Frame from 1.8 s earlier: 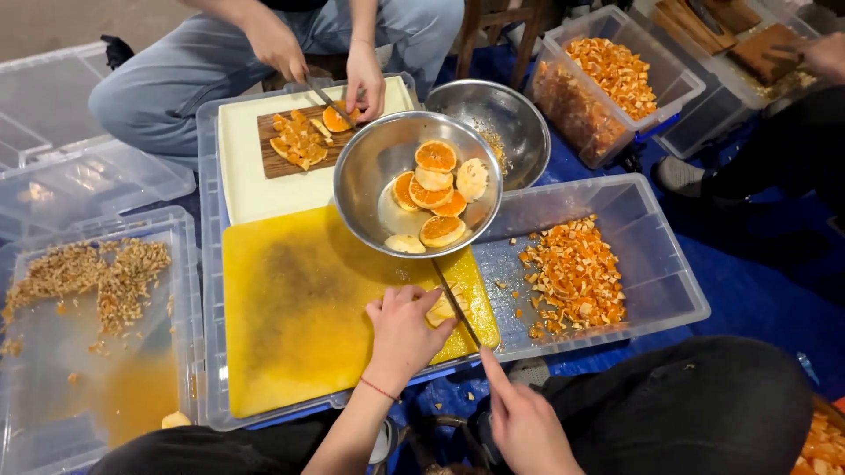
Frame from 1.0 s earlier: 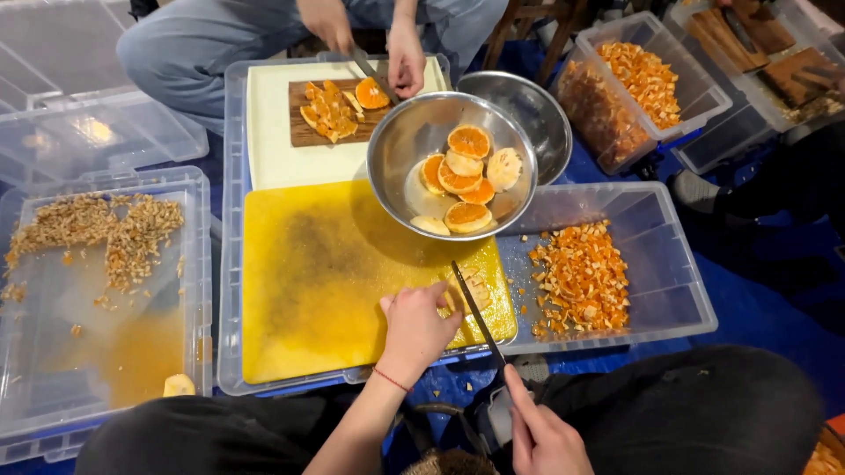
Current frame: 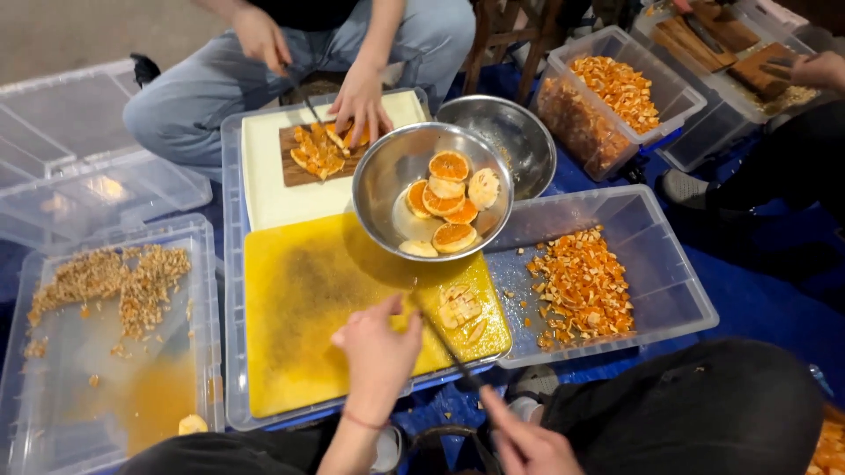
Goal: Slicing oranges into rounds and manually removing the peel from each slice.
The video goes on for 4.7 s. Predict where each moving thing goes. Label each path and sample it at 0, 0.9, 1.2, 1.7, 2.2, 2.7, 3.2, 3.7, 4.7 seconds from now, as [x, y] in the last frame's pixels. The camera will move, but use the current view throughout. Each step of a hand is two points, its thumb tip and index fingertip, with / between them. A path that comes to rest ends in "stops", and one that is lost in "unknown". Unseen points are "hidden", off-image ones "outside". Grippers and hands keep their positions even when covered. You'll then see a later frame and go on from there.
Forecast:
dark-bladed knife: [446, 346] [536, 305] [531, 309] [520, 313] [466, 356] [445, 336] [427, 330] [422, 336] [487, 337]
round orange slice: [449, 166] [459, 164] [462, 189] [470, 248] [425, 333] [422, 330] [424, 329] [426, 329] [461, 319]
left hand: [417, 313]/[407, 298] [471, 177]/[449, 177] [446, 178]/[442, 177] [450, 235]/[446, 251] [430, 355]/[411, 312] [428, 354]/[410, 315] [418, 350]/[413, 328] [415, 348]/[417, 337] [474, 327]/[463, 304]
right hand: [499, 433]/[489, 384] [550, 376]/[554, 333] [552, 376]/[552, 337] [544, 387]/[542, 346] [517, 456]/[498, 413] [488, 431]/[477, 385] [473, 432]/[458, 379] [467, 438]/[455, 386] [531, 438]/[517, 383]

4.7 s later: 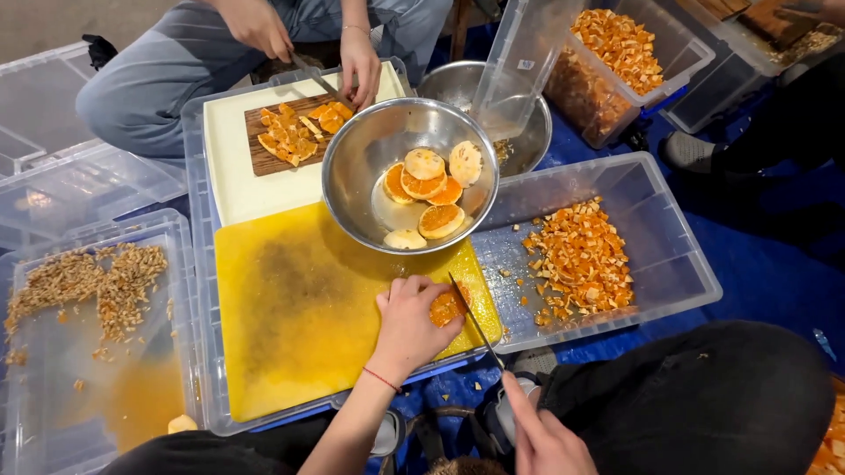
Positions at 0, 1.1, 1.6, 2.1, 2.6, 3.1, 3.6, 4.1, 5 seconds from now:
dark-bladed knife: [477, 323] [448, 306] [445, 313] [563, 290] [541, 292] [536, 296] [524, 302] [457, 352] [435, 344]
large pale orange end slice: [465, 162] [465, 162] [465, 162] [465, 162] [460, 146] [442, 211] [425, 277] [423, 317] [428, 311]
left hand: [461, 315]/[450, 290] [434, 327]/[428, 312] [419, 326]/[411, 310] [414, 225]/[407, 209] [518, 164]/[493, 176] [483, 229]/[461, 231] [433, 294]/[427, 274] [425, 339]/[410, 307] [408, 334]/[407, 327]
right hand: [523, 425]/[508, 370] [490, 405]/[480, 354] [486, 410]/[474, 360] [566, 369]/[572, 323] [555, 367]/[558, 324] [551, 372]/[551, 327] [544, 382]/[544, 338] [519, 449]/[492, 412] [484, 451]/[469, 390]

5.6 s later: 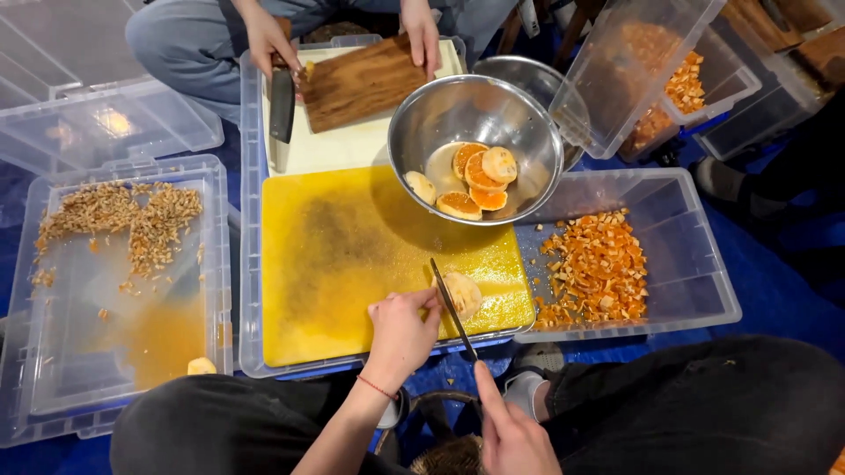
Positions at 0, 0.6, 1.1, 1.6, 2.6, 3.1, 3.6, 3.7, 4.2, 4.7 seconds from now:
dark-bladed knife: [454, 310] [442, 289] [527, 312] [496, 324] [491, 331] [481, 325] [469, 312] [468, 309] [478, 325] [576, 281]
large pale orange end slice: [458, 296] [457, 295] [487, 291] [468, 300] [471, 295] [469, 287] [470, 287] [471, 288] [470, 286] [591, 269]
left hand: [434, 305]/[440, 316] [433, 298]/[435, 318] [495, 309]/[480, 272] [477, 313]/[467, 279] [465, 313]/[457, 295] [462, 312]/[456, 295] [452, 307]/[457, 308] [452, 308]/[456, 311] [456, 309]/[454, 306] [404, 294]/[398, 279]
right hand: [489, 419]/[482, 363] [468, 399]/[467, 341] [552, 412]/[553, 367] [529, 434]/[517, 377] [528, 439]/[515, 387] [518, 427]/[508, 375] [511, 421]/[499, 361] [509, 414]/[495, 358] [526, 437]/[513, 374] [566, 365]/[579, 327]

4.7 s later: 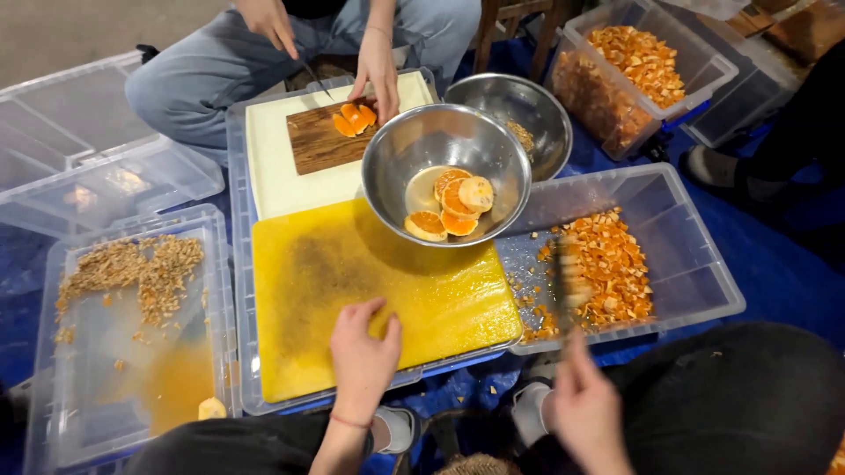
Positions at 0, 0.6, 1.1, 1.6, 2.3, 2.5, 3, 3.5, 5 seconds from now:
dark-bladed knife: [561, 288] [538, 311] [531, 310] [504, 307] [467, 304] [469, 329] [544, 319] [500, 341] [450, 331]
small pale orange end slice: [475, 194] [487, 194] [486, 274] [457, 296] [458, 298] [458, 299] [491, 285] [470, 308] [472, 302]
left hand: [392, 316]/[385, 302] [491, 211]/[479, 191] [497, 288]/[482, 260] [456, 308]/[451, 292] [446, 305]/[447, 304] [442, 303]/[448, 305] [505, 292]/[473, 288] [473, 320]/[466, 298] [424, 309]/[417, 294]
right hand: [558, 373]/[569, 334] [552, 373]/[553, 333] [551, 387]/[553, 343] unknown

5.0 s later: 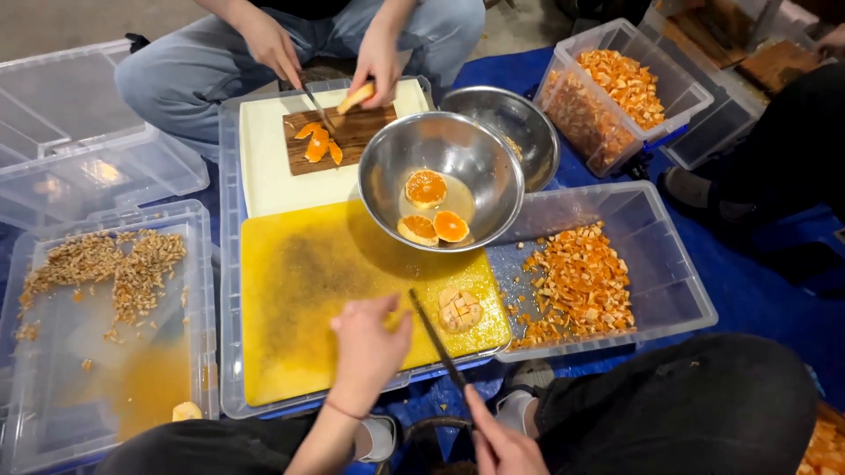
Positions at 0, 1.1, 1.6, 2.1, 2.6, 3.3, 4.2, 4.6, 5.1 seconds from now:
dark-bladed knife: [437, 339] [537, 317] [530, 319] [524, 320] [459, 317] [449, 310] [487, 326] [507, 334] [528, 322]
thick orange slice: [417, 230] [447, 239] [444, 276] [440, 312] [445, 312] [448, 306] [457, 310] [461, 311] [469, 305]
left hand: [412, 316]/[405, 301] [477, 241]/[442, 227] [339, 232]/[314, 226] [451, 295]/[441, 278] [451, 332]/[440, 294] [436, 328]/[429, 315] [474, 301]/[454, 290] [467, 333]/[442, 292] [485, 320]/[451, 286]
right hand: [481, 432]/[478, 377] [551, 387]/[552, 343] unknown

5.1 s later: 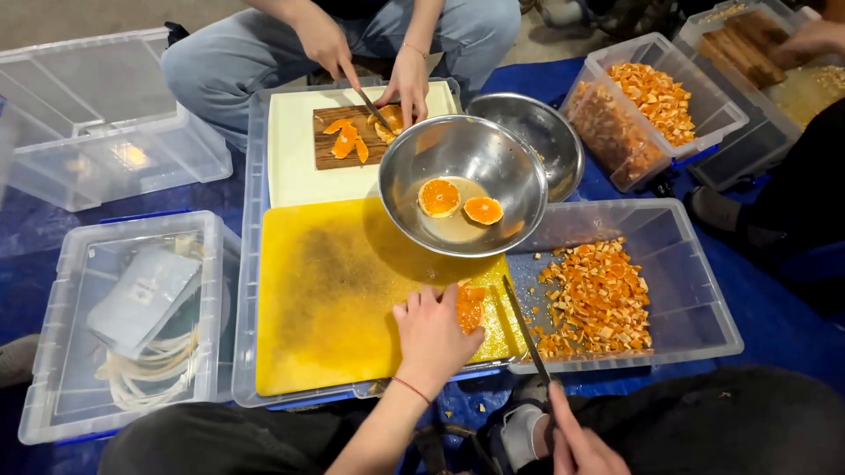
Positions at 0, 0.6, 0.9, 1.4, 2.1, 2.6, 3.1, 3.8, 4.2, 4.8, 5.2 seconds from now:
dark-bladed knife: [526, 330] [485, 324] [479, 334] [471, 339] [461, 337] [438, 307] [408, 336] [567, 325] [557, 326] [467, 355] [455, 329]
thick orange slice: [469, 309] [445, 301] [444, 303] [443, 305] [443, 303] [448, 302] [447, 303] hidden hidden hidden hidden
small orange slice: [483, 210] [483, 210] [483, 210] [483, 210] [483, 210] [483, 210] [483, 210] [493, 204] [469, 247] [428, 319] [428, 321]
left hand: [483, 325]/[453, 288] [441, 321]/[420, 281] [450, 322]/[442, 280] [450, 319]/[443, 284] [439, 320]/[420, 280] [433, 314]/[424, 322] [393, 272]/[387, 253] [497, 203]/[482, 192] [481, 290]/[485, 274] [437, 330]/[426, 303] [427, 333]/[418, 305]
right hand: [564, 432]/[554, 385] [530, 422]/[518, 371] [512, 439]/[506, 390] [506, 431]/[497, 388] [490, 439]/[489, 389] [470, 406]/[465, 352] [447, 420]/[437, 364] [573, 402]/[582, 359] [567, 411]/[578, 368] [514, 462]/[499, 416] [490, 433]/[487, 385]

